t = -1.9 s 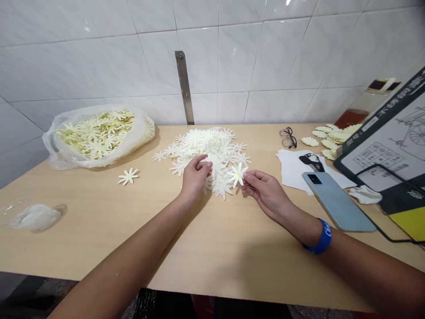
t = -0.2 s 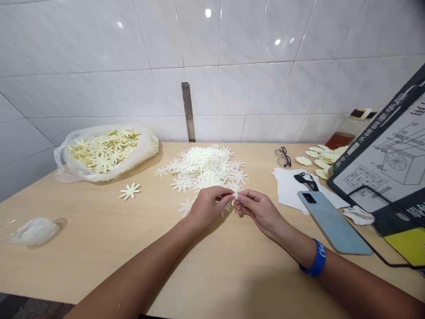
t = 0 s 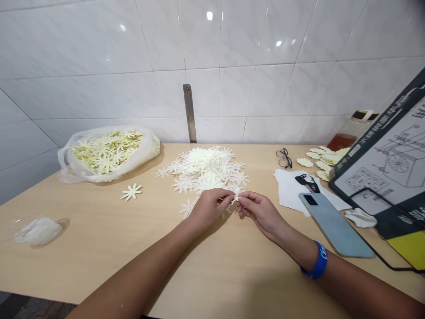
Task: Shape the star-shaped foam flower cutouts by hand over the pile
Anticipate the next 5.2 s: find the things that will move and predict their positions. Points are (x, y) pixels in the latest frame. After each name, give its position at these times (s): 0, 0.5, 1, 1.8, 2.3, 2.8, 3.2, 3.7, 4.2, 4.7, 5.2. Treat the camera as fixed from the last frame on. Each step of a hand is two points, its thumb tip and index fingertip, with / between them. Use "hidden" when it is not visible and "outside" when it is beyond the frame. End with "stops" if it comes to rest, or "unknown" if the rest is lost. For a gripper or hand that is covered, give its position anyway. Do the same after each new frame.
left hand: (232, 197)/(238, 201) (214, 183)/(212, 189) (211, 183)/(216, 180) (227, 188)/(227, 191) (218, 185)/(215, 183) (215, 184)/(216, 189) (235, 201)/(238, 200) (233, 197)/(238, 199) (234, 198)/(239, 199) (221, 185)/(221, 191) (214, 181)/(213, 184)

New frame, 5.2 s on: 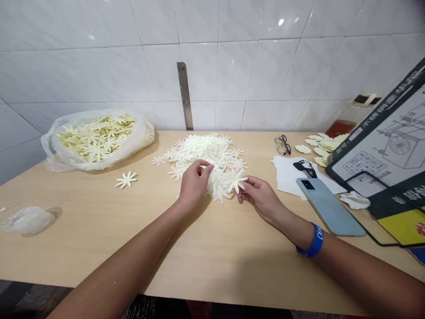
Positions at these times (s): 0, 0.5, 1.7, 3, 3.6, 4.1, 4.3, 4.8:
left hand: (212, 167)/(211, 170) (237, 184)/(237, 185) (236, 188)/(238, 188) (207, 169)/(210, 166) (216, 168)/(215, 174) (219, 172)/(220, 170) (219, 173)/(217, 168) (235, 184)/(238, 185)

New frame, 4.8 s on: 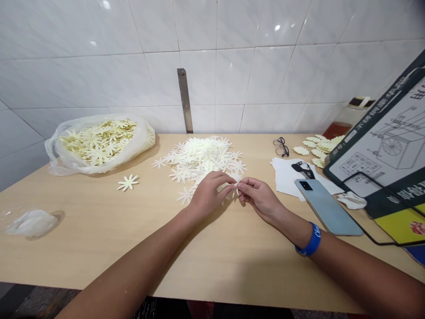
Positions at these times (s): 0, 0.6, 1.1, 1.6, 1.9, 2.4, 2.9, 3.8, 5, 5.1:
stack of pale yellow flower cutouts: (236, 186) (233, 181) (234, 182) (238, 183) (238, 186) (233, 185) (233, 183) (235, 177) (234, 187) (234, 185)
left hand: (234, 186)/(237, 187) (216, 172)/(215, 172) (211, 176)/(217, 174) (241, 196)/(239, 174) (241, 194)/(244, 180) (234, 180)/(231, 186) (222, 170)/(218, 175) (227, 178)/(221, 180) (234, 188)/(236, 187) (233, 184)/(231, 185)
right hand: (237, 184)/(240, 191) (238, 184)/(239, 189) (237, 183)/(240, 190) (239, 182)/(243, 191) (238, 184)/(244, 194) (237, 185)/(243, 194) (238, 185)/(240, 189) (241, 181)/(238, 176) (240, 184)/(239, 187) (241, 183)/(241, 187)

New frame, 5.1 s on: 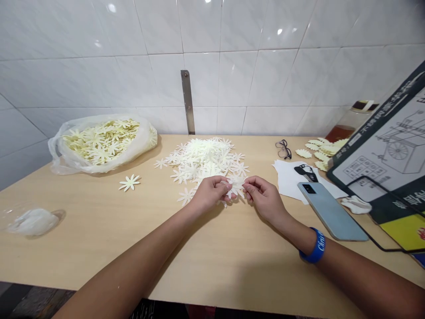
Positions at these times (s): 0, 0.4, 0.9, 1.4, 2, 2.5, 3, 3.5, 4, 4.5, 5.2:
stack of pale yellow flower cutouts: (129, 183) (129, 183) (129, 183) (144, 178) (160, 173) (250, 181) (246, 187) stops
left hand: (236, 186)/(234, 186) (220, 172)/(217, 182) (220, 176)/(220, 165) (153, 164)/(146, 156) (164, 174)/(163, 170) (252, 201)/(252, 171) (236, 190)/(247, 183) (235, 187)/(244, 184) (237, 186)/(244, 184) (235, 182)/(240, 183) (236, 185)/(243, 187)
right hand: (244, 185)/(244, 188) (247, 181)/(246, 182) (249, 181)/(252, 166) (249, 185)/(242, 172) (247, 184)/(241, 180) (240, 186)/(239, 196) (242, 188)/(243, 199) (241, 189)/(242, 199) (241, 189)/(242, 199) (240, 186)/(245, 198) (242, 187)/(246, 199)

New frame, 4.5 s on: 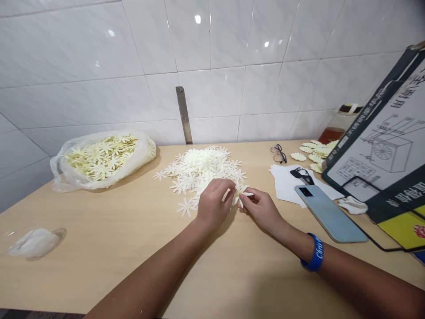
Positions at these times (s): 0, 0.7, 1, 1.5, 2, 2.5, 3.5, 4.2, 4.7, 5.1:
left hand: (232, 190)/(237, 191) (234, 193)/(240, 195) (230, 188)/(235, 189) (234, 194)/(240, 195) (231, 189)/(237, 187) (236, 194)/(245, 192) (236, 194)/(239, 196) (240, 193)/(240, 191) (229, 191)/(236, 184) (228, 193)/(243, 180)
right hand: (238, 194)/(244, 205) (239, 195)/(245, 206) (241, 193)/(244, 203) (240, 197)/(244, 208) (241, 192)/(245, 204) (241, 198)/(242, 208) (240, 197)/(241, 207) (244, 191)/(241, 190) (245, 188)/(239, 195) (236, 200)/(236, 208)

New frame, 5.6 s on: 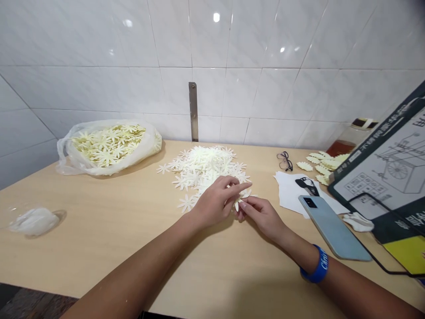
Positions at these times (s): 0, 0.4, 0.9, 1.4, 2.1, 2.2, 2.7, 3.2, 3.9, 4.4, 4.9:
stack of pale yellow flower cutouts: (240, 198) (245, 187) (247, 192) (247, 196) (240, 189) (240, 189) (241, 196) (242, 193) (241, 199) stops
left hand: (234, 195)/(252, 186) (239, 193)/(245, 193) (240, 196)/(246, 198) (242, 199)/(246, 203) (235, 180)/(235, 186) (234, 179)/(233, 185) (245, 197)/(238, 198) (241, 190)/(235, 193) (246, 202)/(240, 203) stops
right hand: (240, 202)/(240, 215) (245, 197)/(239, 204) (246, 200)/(240, 207) (246, 201)/(241, 212) (247, 197)/(244, 207) (247, 196)/(244, 207) (244, 199)/(242, 208) (245, 196)/(245, 209) (242, 202)/(240, 212) (245, 198)/(245, 212) (244, 200)/(245, 214)

